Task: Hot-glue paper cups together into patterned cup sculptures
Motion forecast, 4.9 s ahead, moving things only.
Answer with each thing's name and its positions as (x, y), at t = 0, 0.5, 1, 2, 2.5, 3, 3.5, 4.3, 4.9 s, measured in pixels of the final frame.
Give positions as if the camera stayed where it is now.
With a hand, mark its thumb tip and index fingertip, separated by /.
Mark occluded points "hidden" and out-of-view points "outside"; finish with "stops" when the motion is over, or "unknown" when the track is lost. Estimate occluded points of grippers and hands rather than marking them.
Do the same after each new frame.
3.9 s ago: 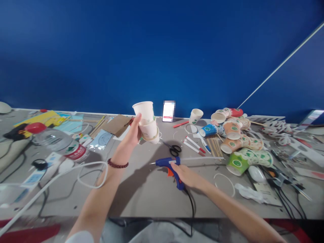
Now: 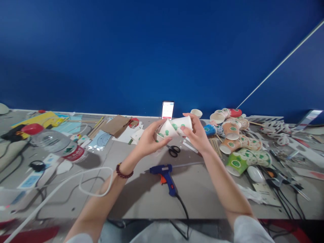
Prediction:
left hand: (171, 138)/(168, 120) (172, 137)/(168, 124) (171, 137)/(168, 122) (171, 139)/(168, 122) (172, 139)/(167, 122) (172, 139)/(167, 124) (173, 140)/(169, 122) (161, 125)/(163, 123) (159, 127)/(158, 135)

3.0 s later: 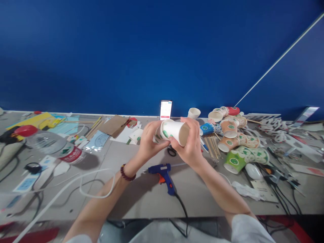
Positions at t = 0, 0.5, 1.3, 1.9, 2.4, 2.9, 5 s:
curved stack of white paper cups with green leaf print: (173, 131) (174, 130) (167, 126) (172, 122) (176, 120) (165, 132) hidden
blue hot glue gun: (164, 173) (164, 173) (164, 173) (164, 173) (164, 173) (162, 170) (105, 161)
left hand: (170, 138)/(165, 124) (171, 139)/(167, 121) (159, 125)/(161, 123) (157, 126)/(156, 134) (166, 137)/(159, 146) (182, 205)/(181, 189) (104, 179)/(112, 176)
right hand: (171, 137)/(181, 119) (173, 134)/(182, 117) (179, 125)/(185, 113) (182, 125)/(183, 113) (184, 122)/(185, 119) (173, 132)/(174, 133) unknown

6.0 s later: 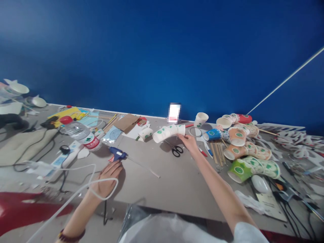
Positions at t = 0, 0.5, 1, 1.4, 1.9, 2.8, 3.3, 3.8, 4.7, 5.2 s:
curved stack of white paper cups with green leaf print: (169, 132) (169, 134) (170, 141) (171, 144) (171, 143) (176, 143) (176, 143) (177, 144) (178, 144) (180, 140)
left hand: (116, 173)/(123, 168) (152, 138)/(151, 132) (164, 143)/(165, 138) (163, 142)/(167, 141) (162, 142)/(165, 140) (175, 153)/(173, 140) (174, 151)/(174, 139) (174, 151)/(171, 138) (175, 154)/(169, 138) (167, 148)/(158, 133)
right hand: (178, 134)/(179, 139) (180, 136)/(178, 135) (178, 145)/(177, 142) (179, 148)/(178, 146) (180, 149)/(180, 143) (178, 150)/(181, 144) (182, 149)/(181, 141) (180, 151)/(179, 143) (178, 154)/(175, 155) (188, 149)/(185, 146)

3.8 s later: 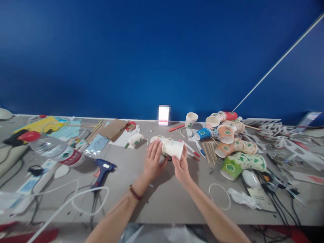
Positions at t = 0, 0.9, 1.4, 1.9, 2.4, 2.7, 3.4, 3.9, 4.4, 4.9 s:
curved stack of white paper cups with green leaf print: (169, 148) (170, 148) (171, 144) (173, 146) (174, 145) (176, 145) (174, 146) (171, 143) (169, 149) (171, 149)
left hand: (167, 156)/(162, 144) (168, 159)/(160, 143) (159, 153)/(148, 139) (160, 154)/(158, 143) (164, 156)/(161, 144) stops
right hand: (173, 155)/(171, 146) (170, 159)/(167, 161) (180, 152)/(177, 149) (186, 150)/(186, 143) (181, 150)/(190, 141) (178, 152)/(192, 142) (179, 151)/(186, 145) (179, 150)/(181, 151) (172, 157)/(171, 157) (171, 161)/(167, 160)

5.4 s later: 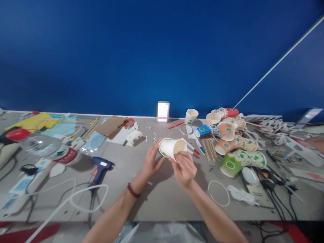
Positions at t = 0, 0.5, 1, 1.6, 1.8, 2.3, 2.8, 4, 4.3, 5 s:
curved stack of white paper cups with green leaf print: (172, 148) (170, 147) (170, 147) (169, 144) (167, 147) (166, 144) (163, 140) (167, 148) (165, 149) (163, 149)
left hand: (165, 156)/(161, 141) (165, 155)/(159, 139) (166, 155)/(159, 140) (159, 148)/(157, 138) (160, 147)/(162, 144) (159, 144)/(159, 141) (154, 142)/(155, 140) (160, 147)/(159, 146) (160, 148)/(160, 144) (122, 145)/(119, 142)
right hand: (174, 158)/(170, 158) (174, 156)/(171, 158) (173, 156)/(169, 159) (182, 147)/(178, 152) (184, 143)/(180, 146) (176, 147)/(175, 143) (176, 147)/(178, 141) (185, 149)/(179, 149) (175, 151)/(169, 150) (178, 150)/(173, 146)

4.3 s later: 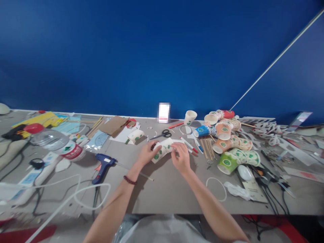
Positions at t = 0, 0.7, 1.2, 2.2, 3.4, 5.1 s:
white marker pen: hidden hidden (129, 136) (142, 126) (195, 196) hidden
green marker cap: hidden hidden (127, 141) (136, 136) (140, 201) (156, 142)
left hand: (161, 147)/(160, 143) (124, 143)/(122, 141) (127, 143)/(125, 141) (139, 136)/(137, 136) (141, 206)/(137, 208) (161, 142)/(160, 140)
right hand: (175, 149)/(169, 148) (177, 148)/(173, 145) (177, 148)/(173, 144) (171, 151)/(169, 146) (180, 191)/(187, 204) unknown

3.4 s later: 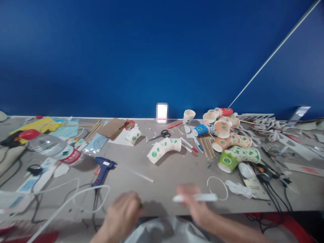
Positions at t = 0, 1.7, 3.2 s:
white marker pen: (196, 198) hidden (178, 134)
green marker cap: (141, 205) (155, 144) hidden
left hand: (141, 210)/(137, 212) (160, 143)/(159, 142) (187, 190)/(187, 189)

